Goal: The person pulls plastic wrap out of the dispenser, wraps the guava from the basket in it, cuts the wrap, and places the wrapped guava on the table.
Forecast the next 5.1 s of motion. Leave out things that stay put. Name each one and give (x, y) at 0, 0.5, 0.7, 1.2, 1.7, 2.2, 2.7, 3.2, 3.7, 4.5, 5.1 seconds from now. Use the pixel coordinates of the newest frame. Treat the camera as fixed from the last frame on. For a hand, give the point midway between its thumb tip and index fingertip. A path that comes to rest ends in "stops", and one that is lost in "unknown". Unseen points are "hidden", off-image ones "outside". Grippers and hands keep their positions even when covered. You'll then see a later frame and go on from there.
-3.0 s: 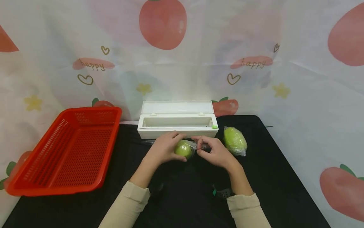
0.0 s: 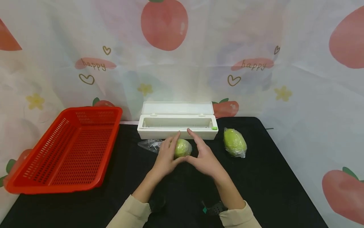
green guava in plastic wrap: (181, 148) (180, 156) (178, 158) (178, 158) (180, 159) (183, 159) (184, 159) (184, 160) (184, 160) (190, 150) (190, 149)
left hand: (190, 146) (180, 144) (178, 143) (175, 143) (175, 140) (185, 142) (187, 141) (181, 146) (181, 146) (178, 140) (186, 143)
right hand: (192, 143) (185, 157) (186, 159) (188, 161) (192, 161) (192, 162) (191, 158) (190, 161) (189, 161) (195, 151) (200, 143)

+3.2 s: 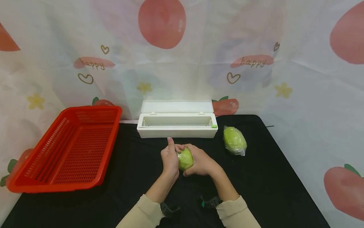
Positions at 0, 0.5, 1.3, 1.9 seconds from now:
green guava in plastic wrap: (184, 158) (184, 158) (189, 149) (190, 147)
right hand: (189, 160) (189, 159) (194, 149) (200, 142)

